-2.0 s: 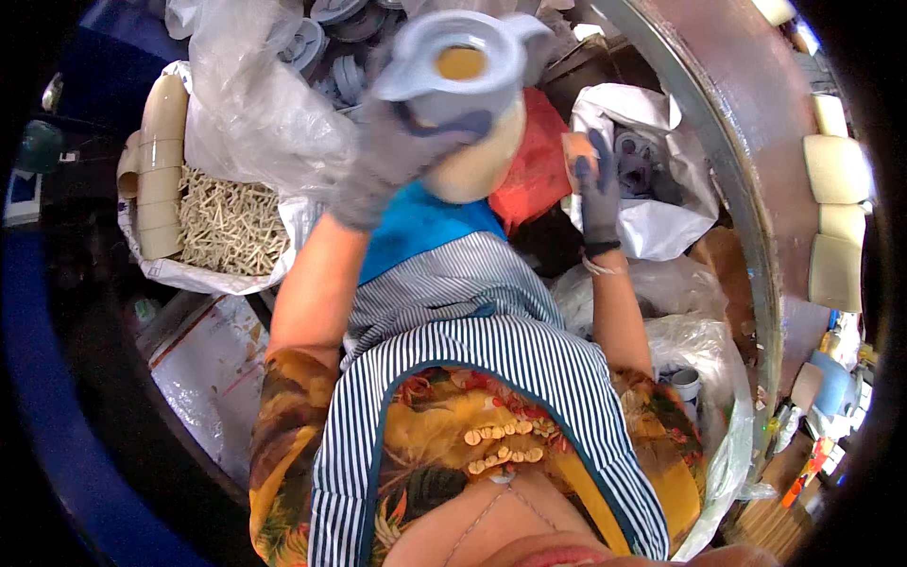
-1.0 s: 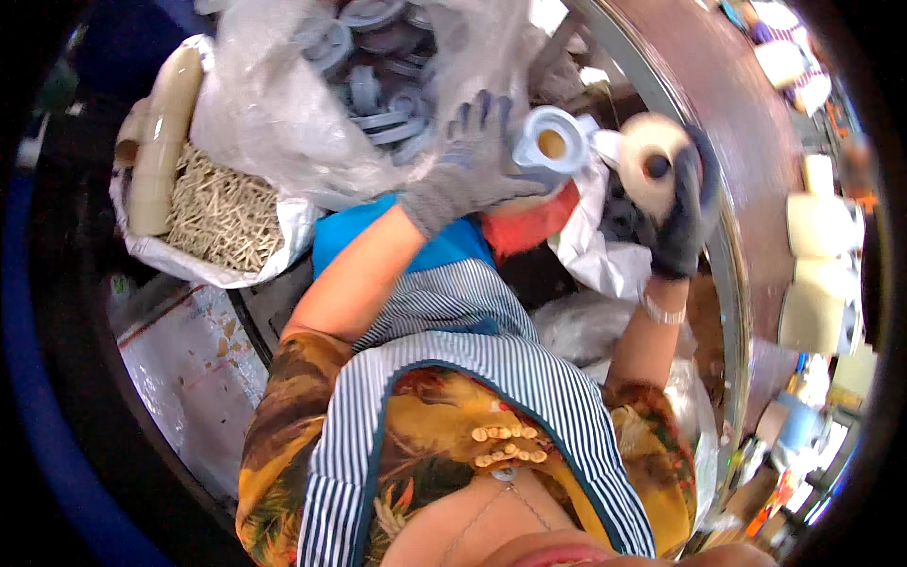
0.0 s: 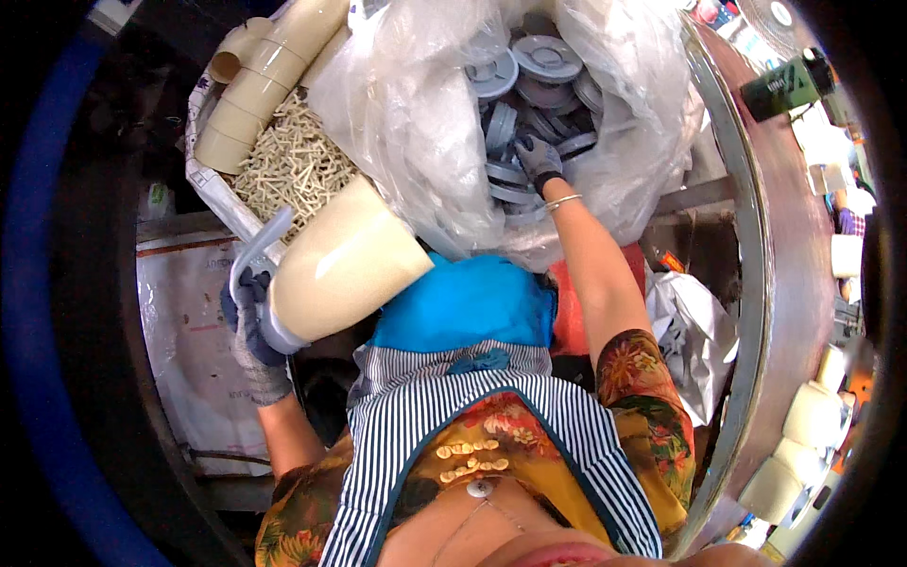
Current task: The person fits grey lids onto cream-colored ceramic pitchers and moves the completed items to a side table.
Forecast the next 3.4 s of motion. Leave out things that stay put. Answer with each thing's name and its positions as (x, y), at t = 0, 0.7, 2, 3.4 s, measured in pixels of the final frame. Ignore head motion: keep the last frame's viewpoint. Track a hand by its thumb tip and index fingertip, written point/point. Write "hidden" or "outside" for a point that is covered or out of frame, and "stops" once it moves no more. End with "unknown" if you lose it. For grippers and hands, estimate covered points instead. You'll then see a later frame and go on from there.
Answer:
cream pitcher with grey handled top: (340, 266) (379, 270) (492, 356) (489, 350)
round grey base lid: hidden (523, 179) (606, 355) (584, 372)
left hand: (234, 294)/(245, 271) (273, 290)/(279, 271) (360, 285)/(386, 266) (431, 276)/(433, 238)
right hand: (510, 147)/(521, 140) (504, 196)/(501, 174) (587, 362)/(614, 313) (653, 361)/(646, 299)

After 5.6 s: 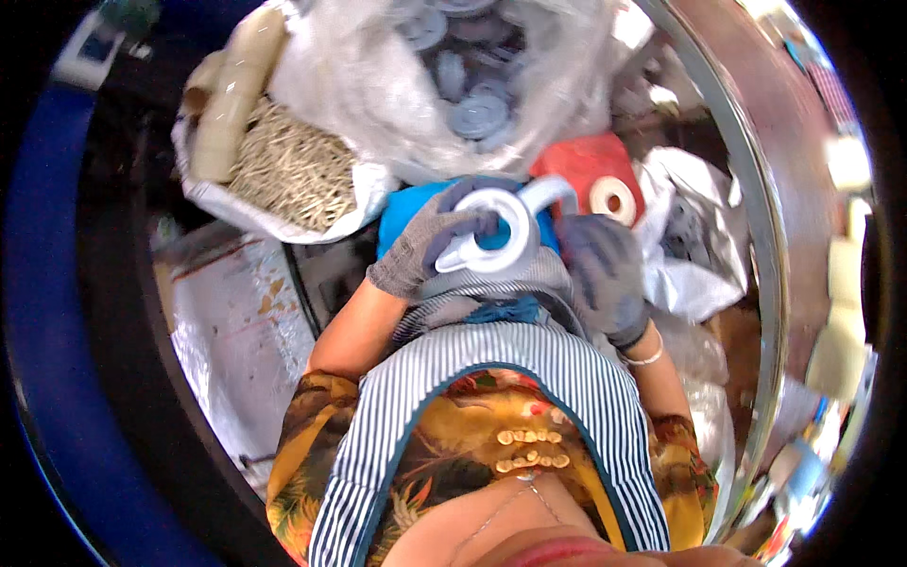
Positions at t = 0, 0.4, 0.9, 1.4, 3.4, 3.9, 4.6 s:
cream pitcher body: hidden (264, 304) (279, 332) (329, 266) (458, 231) (487, 261) (471, 251)
grey pitcher top with spout and handle: (496, 230) (632, 142) (633, 170) (623, 171) (623, 171) (639, 154) (490, 164)
thin cream plastic sprue: hidden (266, 287) (314, 262) (371, 234) hidden hidden hidden
left hand: (500, 225)/(516, 190) (317, 195)/(297, 184) (281, 319)/(264, 309) (294, 247)/(308, 235) (388, 123)/(393, 99) (476, 198)/(486, 167) (445, 154)/(492, 165)
right hand: (575, 272)/(567, 230) (665, 183)/(666, 171) (669, 186)/(691, 173) (402, 305)/(364, 212) (514, 251)/(475, 175) (657, 176)/(661, 173) (536, 148)/(525, 148)

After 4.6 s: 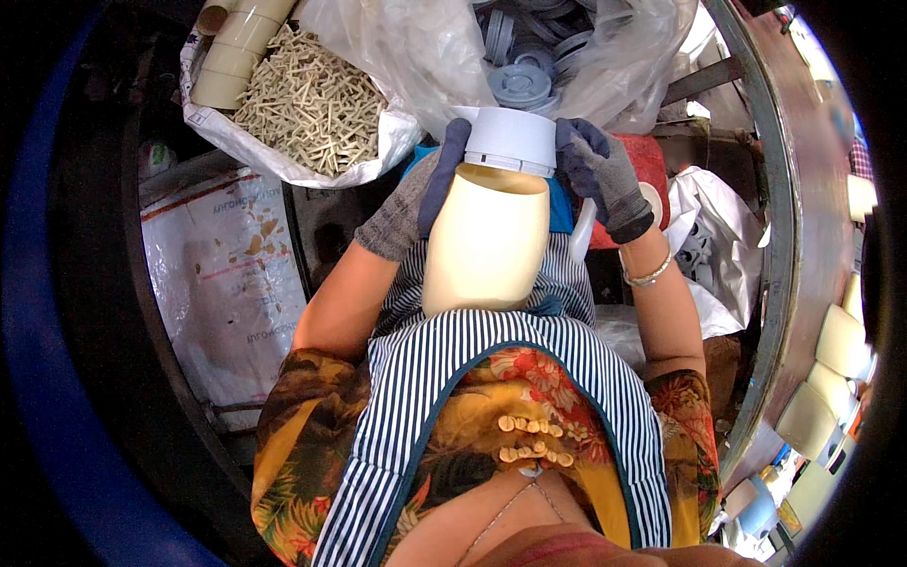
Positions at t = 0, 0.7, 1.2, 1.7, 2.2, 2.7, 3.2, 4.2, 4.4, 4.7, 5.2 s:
roll of tan tape: (651, 203) (651, 203) (664, 221) (743, 208) (755, 218) (650, 211) (647, 213) (641, 217) stops
cream pitcher body: (486, 241) (490, 252) (616, 184) (653, 191) (647, 184) (603, 144) (370, 147) (492, 147) (479, 150) (488, 156) (524, 211)
grey pitcher top with spout and handle: (512, 142) (516, 163) (667, 109) (687, 175) (693, 173) (551, 110) (310, 220) (390, 215) (370, 222) (377, 232) (401, 239)
round grey base lid: hidden hidden hidden hidden hidden hidden hidden (651, 199) (654, 204) (657, 203) (631, 224)
left hand: (468, 125)/(516, 144) (498, 203)/(509, 151) (635, 168)/(625, 70) (658, 213)/(674, 133) (652, 198)/(666, 122) (557, 98)/(556, 56) (267, 178)/(265, 163) (356, 147)/(360, 121) (338, 158)/(343, 128) (342, 162)/(351, 133) (391, 147)/(412, 128)
right hand: (565, 134)/(552, 130) (554, 167)/(555, 142) (670, 226)/(685, 208) (770, 223)/(783, 204) (781, 222)/(782, 200) (626, 217)/(647, 194) (543, 51)/(543, 37) (644, 215)/(655, 183) (646, 218)/(654, 187) (648, 206)/(661, 180) (629, 227)/(643, 176)

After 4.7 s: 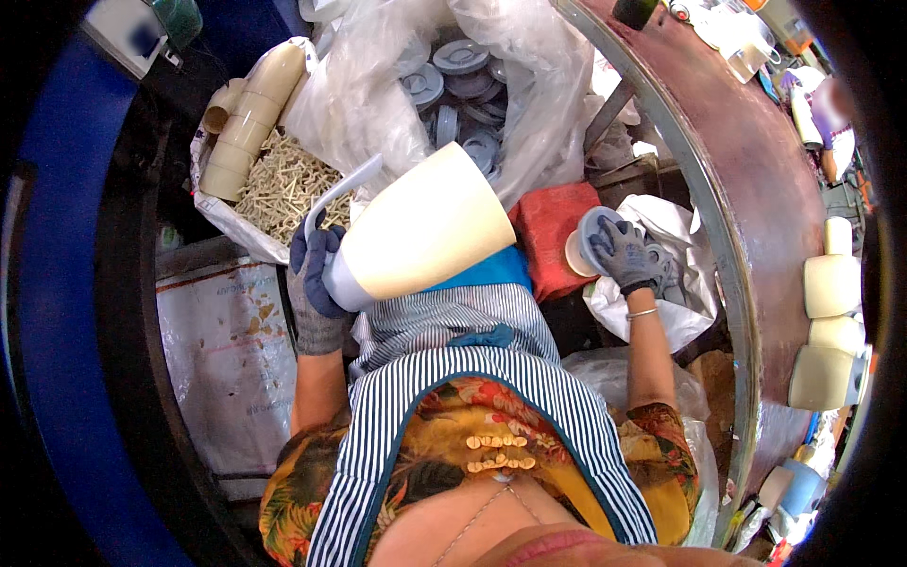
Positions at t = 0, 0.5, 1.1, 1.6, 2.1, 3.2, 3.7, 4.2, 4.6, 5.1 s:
cream pitcher body: (428, 223) (453, 253) (471, 263) (712, 222) (793, 219) stops
grey pitcher top with spout and handle: (343, 281) (356, 280) (419, 272) (803, 200) hidden hidden (830, 210) (830, 210) hidden hidden
round grey base lid: (601, 240) (540, 245) hidden hidden hidden hidden hidden hidden hidden hidden
grey pitcher top with spout and handle: hidden hidden hidden hidden hidden (633, 460) (559, 231) (629, 190) (595, 214) (595, 220)
left hand: (318, 233)/(324, 212) (349, 218)/(366, 205) (411, 285)/(422, 233) (482, 180)/(503, 108) (343, 150)/(357, 146) (367, 194)/(368, 175) (537, 227)/(530, 184) (470, 206)/(464, 180) (402, 209)/(415, 197) (330, 240)/(326, 220)
right hand: (593, 244)/(601, 218) (542, 249)/(539, 203) (495, 259)/(483, 236) (752, 253)/(766, 226) (818, 274)/(829, 277) (608, 460)/(617, 449) (611, 269)/(581, 250) (632, 237)/(649, 219) (603, 243)/(622, 225) (608, 241)/(623, 225)

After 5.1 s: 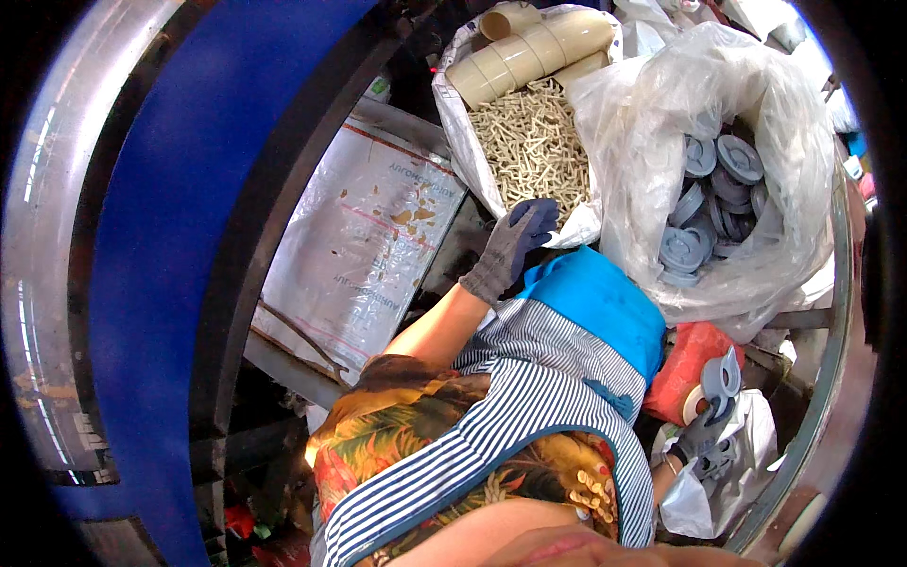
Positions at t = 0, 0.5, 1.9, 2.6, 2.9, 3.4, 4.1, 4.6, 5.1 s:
grey pitcher top with spout and handle: (721, 378) (721, 379) (727, 359) (727, 378) (727, 378) (727, 378) (747, 346) (672, 298) (672, 301)
cream pitcher body: hidden hidden (433, 175) (596, 280) (614, 316) (616, 305) (611, 353) stops
thin cream plastic sprue: hidden hidden hidden (603, 274) (622, 314) hidden hidden hidden hidden
left hand: (545, 222)/(551, 202) (485, 184)/(495, 177) (439, 166)/(407, 190) (543, 346)/(550, 275) (580, 352)/(610, 344) (564, 177)/(552, 134) (633, 331)/(655, 302) (655, 255)/(671, 294) (663, 251)/(678, 300)
right hand: (715, 403)/(732, 400) (730, 394)/(751, 393) (695, 378)/(718, 361) (594, 355)/(647, 258) (606, 375)/(652, 291) (600, 361)/(674, 295) (742, 385)/(745, 380) (708, 324)/(696, 325) (703, 330)/(692, 325)

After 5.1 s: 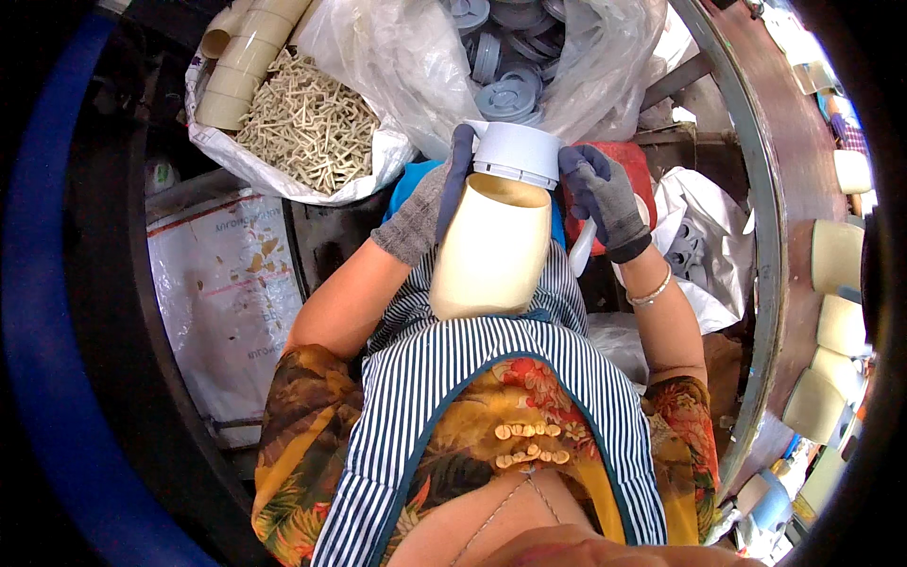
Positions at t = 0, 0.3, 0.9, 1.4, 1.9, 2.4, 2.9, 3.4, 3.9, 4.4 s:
roll of tan tape: (641, 213) (641, 213) (641, 213) (683, 232) (719, 251) (760, 146) (670, 238) (663, 234) (654, 230) (646, 226)
grey pitcher top with spout and handle: (517, 155) (522, 161) (517, 177) (500, 169) (652, 171) (657, 176) (667, 158) (292, 212) (296, 204) (349, 198)
cream pitcher body: (490, 248) (490, 252) (491, 262) (489, 259) (629, 193) (630, 188) (605, 162) (340, 138) (372, 131) (475, 162)
round grey base lid: (506, 99) (506, 99) (506, 99) (506, 99) (506, 99) (506, 99) (506, 99) (506, 99) (495, 72) (583, 156)
left hand: (464, 120)/(521, 150) (489, 148)/(513, 161) (500, 213)/(520, 181) (494, 179)/(479, 151) (651, 217)/(654, 138) (637, 220)/(642, 136) (702, 190)/(694, 171) (256, 178)/(252, 165) (262, 174)/(267, 160) (322, 138)/(344, 118)
right hand: (570, 159)/(556, 161) (565, 168)/(563, 166) (559, 189)/(568, 177) (609, 202)/(627, 182) (717, 253)/(744, 239) (753, 141)/(765, 122) (662, 233)/(684, 221) (536, 111)/(535, 93) (506, 85)/(501, 67) (575, 163)/(577, 113)

